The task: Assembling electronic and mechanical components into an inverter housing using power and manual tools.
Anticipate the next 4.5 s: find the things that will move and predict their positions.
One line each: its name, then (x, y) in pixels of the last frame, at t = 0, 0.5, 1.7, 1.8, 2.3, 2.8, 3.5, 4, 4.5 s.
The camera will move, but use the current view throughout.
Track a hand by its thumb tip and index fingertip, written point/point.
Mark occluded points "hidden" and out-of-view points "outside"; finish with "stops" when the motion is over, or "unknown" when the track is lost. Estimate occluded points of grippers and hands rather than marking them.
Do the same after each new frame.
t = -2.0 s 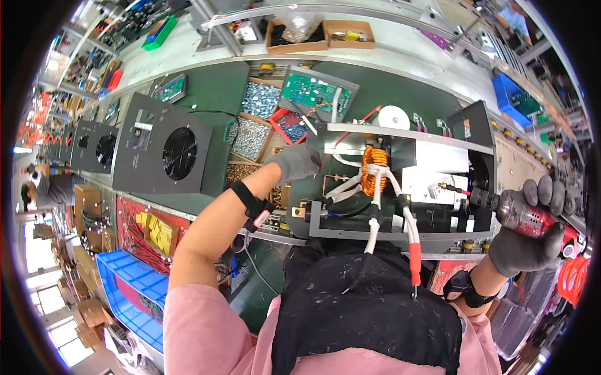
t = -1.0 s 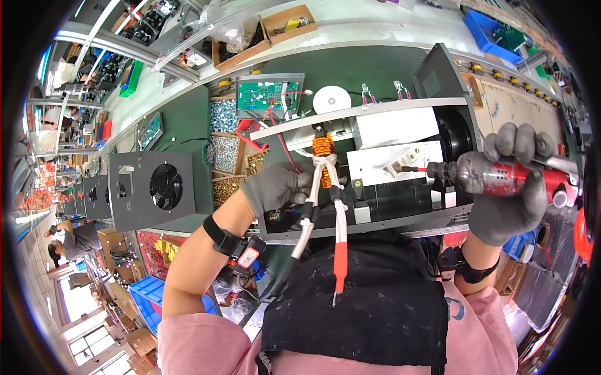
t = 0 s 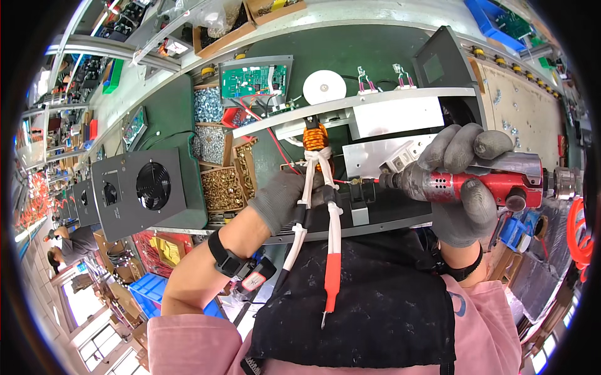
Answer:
red pneumatic screwdriver: (460, 185) (428, 183) (402, 177) (402, 167) outside outside outside (141, 300) hidden
brass screw: (356, 181) (337, 176) hidden hidden hidden hidden hidden hidden hidden
left hand: (322, 183)/(325, 188) (328, 187)/(327, 184) (241, 152)/(246, 139) (235, 150)/(245, 141) (254, 198)/(304, 183) (229, 234)/(278, 223) (176, 301)/(207, 299) (178, 314)/(181, 313) (182, 309)/(183, 308)
right hand: (472, 197)/(481, 144) (422, 188)/(443, 148) (363, 173)/(370, 144) (371, 171)/(379, 133) unknown

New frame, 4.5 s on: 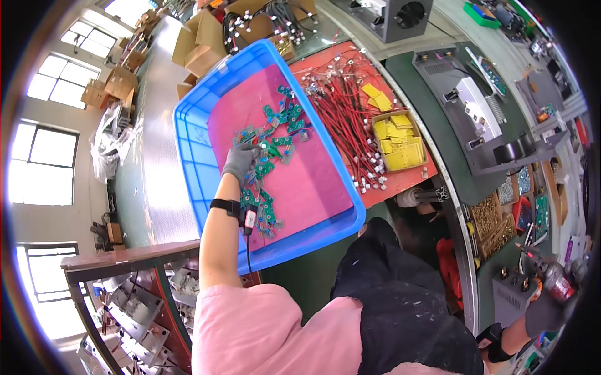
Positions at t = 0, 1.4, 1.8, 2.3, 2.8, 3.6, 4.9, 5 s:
small green circuit board: (252, 150) hidden hidden hidden (523, 333) (519, 330) (533, 323) (533, 323)
left hand: (257, 153)/(258, 153) (529, 325)/(531, 319) (525, 326)/(526, 321) (523, 329)/(525, 323) (522, 327)/(521, 326) (513, 331)/(508, 326) (539, 225)/(533, 222) (503, 221)/(499, 220)

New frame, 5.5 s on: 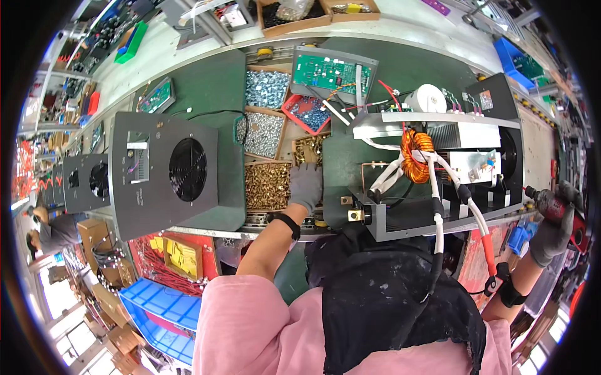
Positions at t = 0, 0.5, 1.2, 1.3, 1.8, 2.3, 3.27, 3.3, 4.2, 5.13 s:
red pneumatic screwdriver: (556, 208) (567, 232) (577, 255) (576, 251) (580, 235) (571, 208) (551, 181) (550, 180) (548, 181) (548, 171)
white cable with red sleeve: (481, 225) (481, 225) (481, 225) (481, 225) (479, 228) (434, 80) (476, 141) (477, 144) (483, 156) (481, 158)
brass screw: hidden hidden (483, 183) (495, 182) (551, 179) (533, 165) (516, 150) (516, 149) (514, 151) (521, 149)
left hand: (317, 177)/(317, 172) (303, 172)/(302, 172) (484, 170)/(483, 180) (491, 172)/(486, 185) (485, 218)/(482, 202) (437, 73)/(438, 77) (465, 142)/(471, 128) (466, 143)/(472, 130) (469, 147)/(475, 141) (478, 152)/(475, 146)

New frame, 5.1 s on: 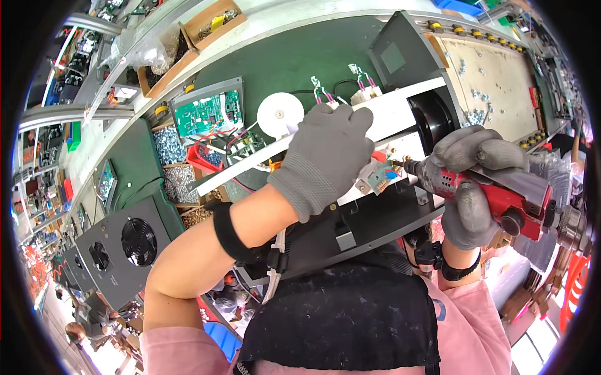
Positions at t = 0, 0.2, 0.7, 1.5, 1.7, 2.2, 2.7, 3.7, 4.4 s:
red pneumatic screwdriver: (474, 187) (468, 189) (524, 286) (490, 358) (527, 311) (545, 285) (542, 271) (531, 289) (528, 247)
white cable with red sleeve: (377, 156) (380, 153) (366, 146) stops
white cable with black sleeve: (272, 284) (272, 284) (272, 284) (272, 284) (272, 284) (272, 284) (272, 284) (272, 284) (289, 178)
brass screw: hidden hidden (339, 136) (381, 220) (469, 258) (503, 245) (469, 224) (442, 241) (428, 205)
left hand: (363, 154)/(358, 146) (358, 149)/(359, 145) (333, 126)/(350, 114) (370, 134)/(369, 192) (383, 182)/(341, 173) (371, 188)/(339, 182) (319, 138)/(315, 101) (327, 183)/(333, 166) (280, 179)/(265, 142)
right hand: (467, 197)/(489, 152) (442, 181)/(468, 150) unknown

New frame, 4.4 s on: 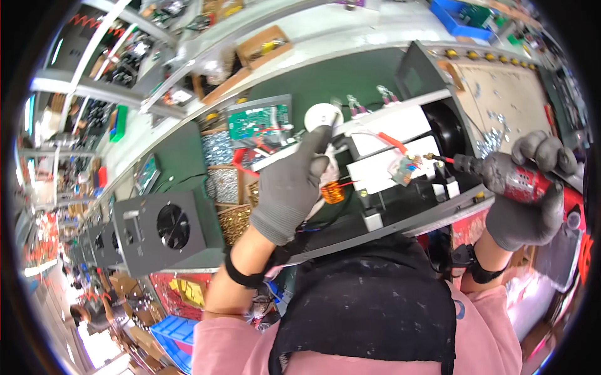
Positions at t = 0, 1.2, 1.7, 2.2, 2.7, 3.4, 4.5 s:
red pneumatic screwdriver: (518, 180) (501, 170) (489, 166) (485, 164) (463, 162) (449, 214) (455, 161)
white cable with black sleeve: (329, 159) (322, 147) (323, 148) (324, 148) (327, 150) (339, 148) (391, 160)
brass screw: (429, 157) (429, 160) (417, 158) (416, 156) (400, 150) hidden hidden
left hand: (323, 156)/(313, 129) (388, 187)/(382, 156) (402, 194)/(384, 156) (399, 186)/(383, 155) (402, 185)/(386, 155) (405, 185)/(392, 152) (383, 154)/(388, 122)
right hand: (557, 204)/(561, 154) (527, 175)/(527, 136) (511, 169)/(511, 136) (502, 171)/(501, 135) (446, 171)/(461, 140) (419, 213)/(433, 195) (422, 162)/(438, 142)

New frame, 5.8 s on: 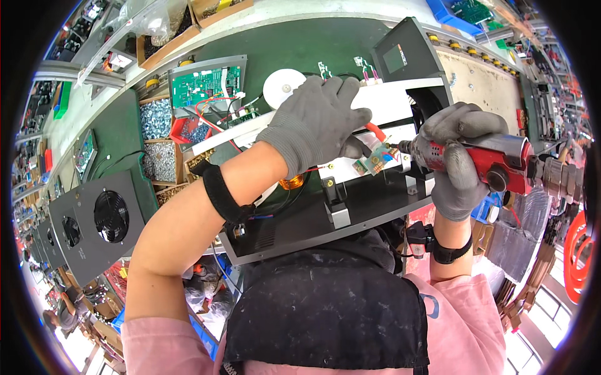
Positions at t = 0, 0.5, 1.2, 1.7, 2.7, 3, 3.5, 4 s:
red pneumatic screwdriver: (470, 159) (470, 155) (520, 198) (509, 243) outside outside (173, 372) (112, 326)
white cable with black sleeve: (362, 147) (364, 147) (345, 127) (345, 127) (345, 127) hidden hidden hidden
small silver screw: hidden hidden hidden hidden (265, 214) (236, 307) (154, 303) (126, 297)
left hand: (355, 150)/(361, 117) (355, 148)/(374, 114) (317, 99)/(322, 71) (211, 128)/(216, 122) (226, 204)/(258, 201) (227, 233)/(259, 235) (167, 273)/(196, 277) (151, 272)/(155, 269)
right hand: (447, 145)/(468, 127) (440, 136)/(456, 115) (555, 236)/(557, 193) (543, 282)/(552, 234) unknown

